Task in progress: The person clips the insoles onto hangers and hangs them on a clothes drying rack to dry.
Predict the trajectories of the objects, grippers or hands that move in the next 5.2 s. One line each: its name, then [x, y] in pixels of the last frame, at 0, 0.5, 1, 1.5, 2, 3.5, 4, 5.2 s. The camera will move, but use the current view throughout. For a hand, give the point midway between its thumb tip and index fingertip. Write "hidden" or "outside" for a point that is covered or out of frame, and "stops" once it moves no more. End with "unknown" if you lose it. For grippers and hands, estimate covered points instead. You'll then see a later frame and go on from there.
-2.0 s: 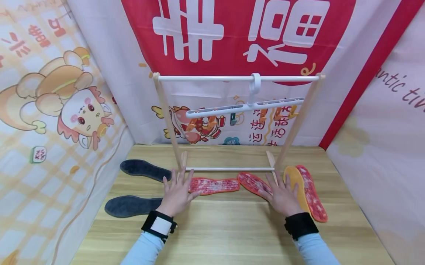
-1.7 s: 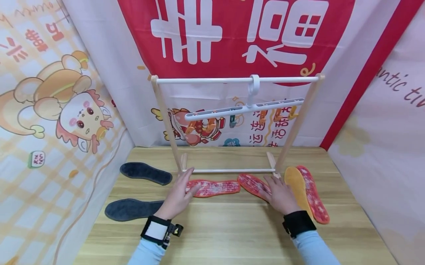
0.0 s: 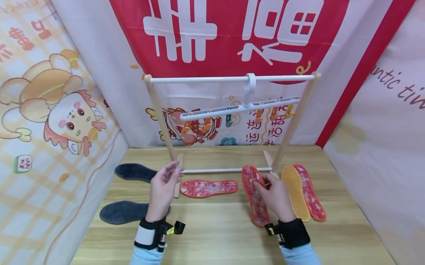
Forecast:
red patterned insole: [255, 195] [238, 193] [230, 190] [228, 191] [218, 185] [201, 176] [200, 175] [198, 161]
left hand: [176, 165] [171, 137] [184, 119] [189, 127] [193, 133] stops
right hand: [252, 180] [238, 179] [230, 178] [227, 178] [217, 172] [200, 159] [199, 157] [200, 149]

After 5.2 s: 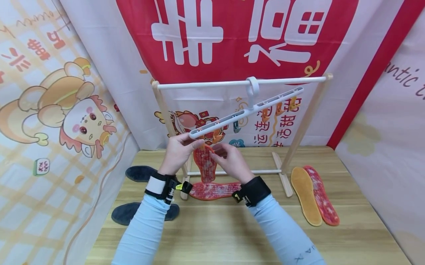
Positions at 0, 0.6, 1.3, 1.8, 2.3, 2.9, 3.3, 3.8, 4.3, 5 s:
red patterned insole: [206, 163] [212, 158] [216, 163] stops
red patterned insole: [216, 191] [216, 191] [216, 191] [216, 191] [216, 191] [216, 191] [216, 191] [225, 190] [222, 196] [212, 208]
left hand: [200, 137] [201, 136] [194, 147] [182, 175] [184, 198] [188, 193] [194, 183] [199, 186] [198, 198] [187, 208]
right hand: [208, 152] [226, 153] [261, 173] [276, 184] [283, 194] [291, 198] [294, 199] [296, 199] [294, 199] [292, 201]

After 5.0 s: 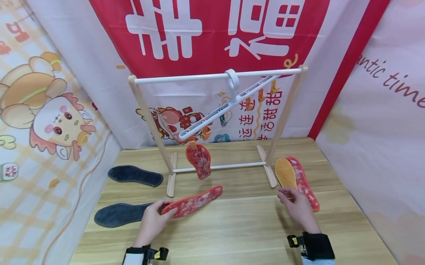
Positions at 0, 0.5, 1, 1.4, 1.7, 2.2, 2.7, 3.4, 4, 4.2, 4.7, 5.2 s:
red patterned insole: [193, 203] [193, 204] [205, 198] [209, 191] [204, 190] [206, 191] [209, 183] [209, 169] [209, 166] [210, 164] [213, 163] [214, 161]
left hand: [173, 204] [178, 191] [195, 182] [196, 174] [197, 172] [198, 169] [200, 160] [199, 149] [199, 145] [200, 143] [199, 140] [199, 139]
right hand: [275, 191] [271, 186] [253, 170] [230, 152] [212, 131] [203, 126] [205, 125] [199, 124] stops

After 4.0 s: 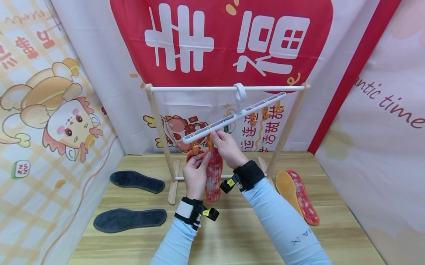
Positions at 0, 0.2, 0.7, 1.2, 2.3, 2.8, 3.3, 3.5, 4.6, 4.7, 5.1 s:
red patterned insole: [214, 174] [214, 172] [217, 171] [218, 170] [219, 163] [219, 160] [230, 154] stops
left hand: [205, 153] [206, 151] [205, 148] [205, 147] [205, 154] [204, 157] [198, 166] [196, 172] [187, 222] [187, 222] [185, 219]
right hand: [206, 132] [206, 132] [206, 131] [207, 131] [209, 132] [211, 136] [234, 149] [254, 157] [297, 190] [293, 187] [281, 182]

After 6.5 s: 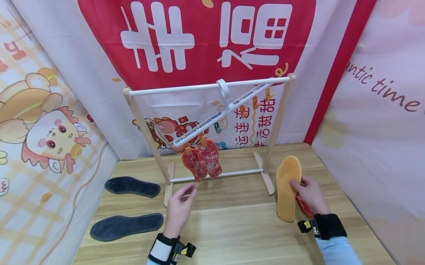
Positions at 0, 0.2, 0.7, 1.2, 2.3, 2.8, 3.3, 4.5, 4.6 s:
yellow insole: [288, 188] [282, 188] [270, 186] [264, 186] [238, 187] [218, 176] [209, 166] [208, 161] [208, 161]
white clip hanger: [227, 111] [227, 111] [227, 111] [225, 112] [216, 114] [212, 117] [211, 121] [214, 118] [214, 118]
left hand: [193, 186] [200, 179] [214, 146] [212, 125] [201, 125] [195, 127] [192, 127] [195, 129] [194, 129]
right hand: [287, 177] [280, 177] [267, 176] [259, 176] [235, 169] [217, 160] [209, 152] [208, 147] [208, 147]

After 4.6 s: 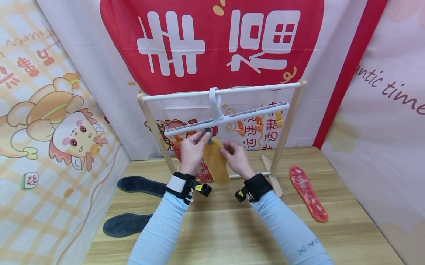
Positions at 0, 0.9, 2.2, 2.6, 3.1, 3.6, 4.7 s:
red patterned insole: [308, 194] [308, 194] [308, 194] [305, 192] [303, 191] [302, 191] [306, 203]
left hand: [204, 131] [201, 139] [189, 210] [193, 226] [201, 234] [201, 232] [198, 225]
right hand: [217, 148] [233, 150] [305, 187] [305, 185] [300, 180] [299, 182] [305, 187]

